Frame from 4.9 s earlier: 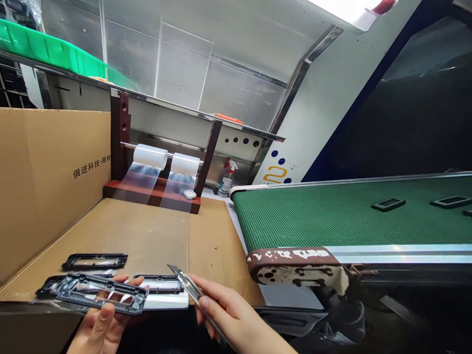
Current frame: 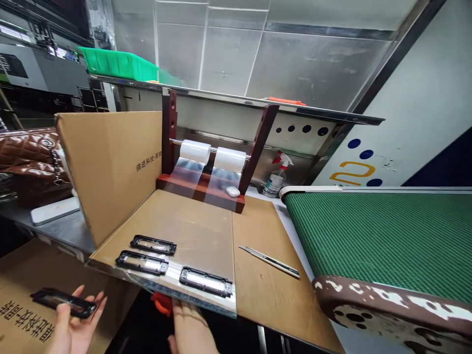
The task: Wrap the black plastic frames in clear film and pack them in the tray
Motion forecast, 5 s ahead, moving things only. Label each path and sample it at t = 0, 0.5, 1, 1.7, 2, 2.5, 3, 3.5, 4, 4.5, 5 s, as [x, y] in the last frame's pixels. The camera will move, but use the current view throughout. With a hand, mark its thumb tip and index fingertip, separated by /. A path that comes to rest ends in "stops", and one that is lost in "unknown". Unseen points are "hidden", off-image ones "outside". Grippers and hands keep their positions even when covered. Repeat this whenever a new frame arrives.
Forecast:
black plastic frame: [63, 302] [43, 280] [45, 276] [83, 288] [86, 276] [91, 281] [83, 313] [215, 302] [241, 303] [238, 319] outside
orange air blow gun: [162, 303] [135, 305] [125, 300] [127, 299] [127, 298] [126, 299] hidden hidden hidden hidden hidden
left hand: [65, 293]/[81, 287] [48, 274]/[62, 265] [55, 268]/[58, 261] [88, 285]/[93, 282] [90, 275]/[87, 276] [95, 282]/[91, 277] [78, 331]/[76, 300] [188, 320]/[197, 273] [198, 303]/[201, 258] [199, 307]/[210, 280] [183, 307]/[210, 328]
right hand: [156, 327]/[152, 301] [128, 317]/[130, 307] [116, 320]/[127, 309] [118, 313]/[129, 302] stops

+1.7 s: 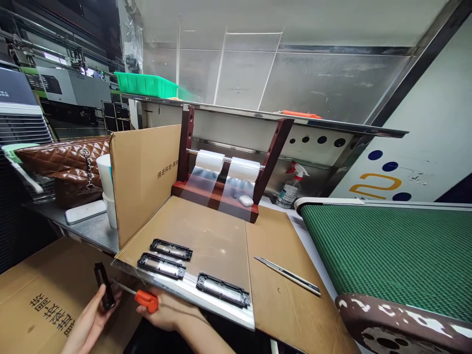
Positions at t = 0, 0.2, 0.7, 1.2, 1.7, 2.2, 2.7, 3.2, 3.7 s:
black plastic frame: [104, 285] [106, 274] [110, 280] [107, 309] [235, 310] [264, 312] [263, 326] outside [252, 286]
orange air blow gun: [146, 300] [146, 298] [145, 299] hidden hidden hidden hidden hidden [178, 307]
left hand: [109, 283]/[113, 280] [110, 274]/[107, 275] [114, 281]/[110, 276] [103, 325]/[102, 295] [207, 326]/[215, 279] [219, 308]/[222, 264] [223, 310]/[232, 286] [207, 310]/[235, 332] [204, 222]/[204, 221]

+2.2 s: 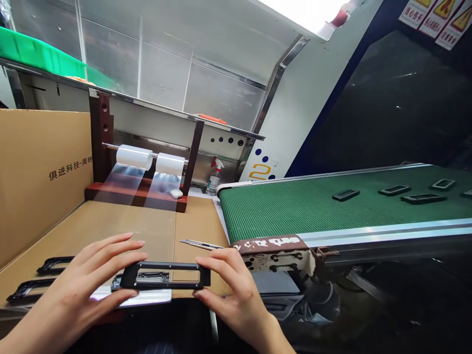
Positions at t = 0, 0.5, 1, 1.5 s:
black plastic frame: [165, 276] [159, 287] [154, 328] [166, 264]
left hand: [127, 295]/[133, 253] [124, 293]/[138, 268] [109, 302]/[134, 305] [122, 220]/[128, 220]
right hand: [198, 284]/[197, 258] [188, 306]/[192, 269] [184, 339]/[173, 333] [189, 273]/[184, 256]

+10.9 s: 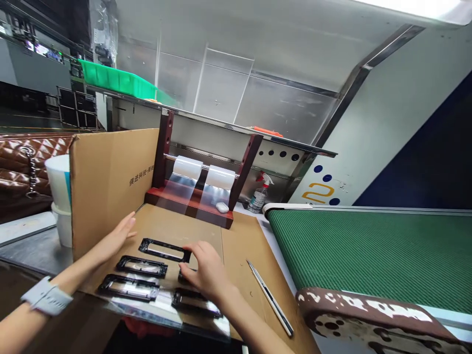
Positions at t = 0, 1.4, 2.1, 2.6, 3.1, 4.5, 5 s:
black plastic frame: [164, 250] [151, 249] stops
silver utility knife: [270, 297] [250, 267] [258, 291] [200, 290] [201, 285] [155, 270] [134, 270]
left hand: [134, 212]/[138, 209] [152, 268]/[159, 245] [159, 268]/[170, 257] [175, 293]/[186, 268] unknown
right hand: [184, 265]/[183, 252] [243, 263]/[236, 251] [257, 295]/[249, 279] [202, 290]/[194, 281] [208, 291]/[200, 284] [164, 279]/[154, 269] [144, 275]/[134, 267]

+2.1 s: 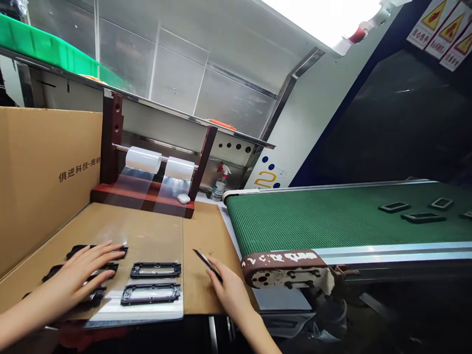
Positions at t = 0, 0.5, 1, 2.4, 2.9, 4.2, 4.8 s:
silver utility knife: [209, 266] [153, 278] [154, 274] [94, 271] [67, 277] [136, 257] [87, 250]
left hand: [108, 269]/[123, 255] [128, 289]/[143, 262] unknown
right hand: [212, 270]/[205, 258] [158, 279]/[150, 272] [164, 278]/[157, 274] [112, 278]/[99, 271] [88, 280]/[73, 274] [150, 262]/[136, 262] [104, 255]/[91, 252]

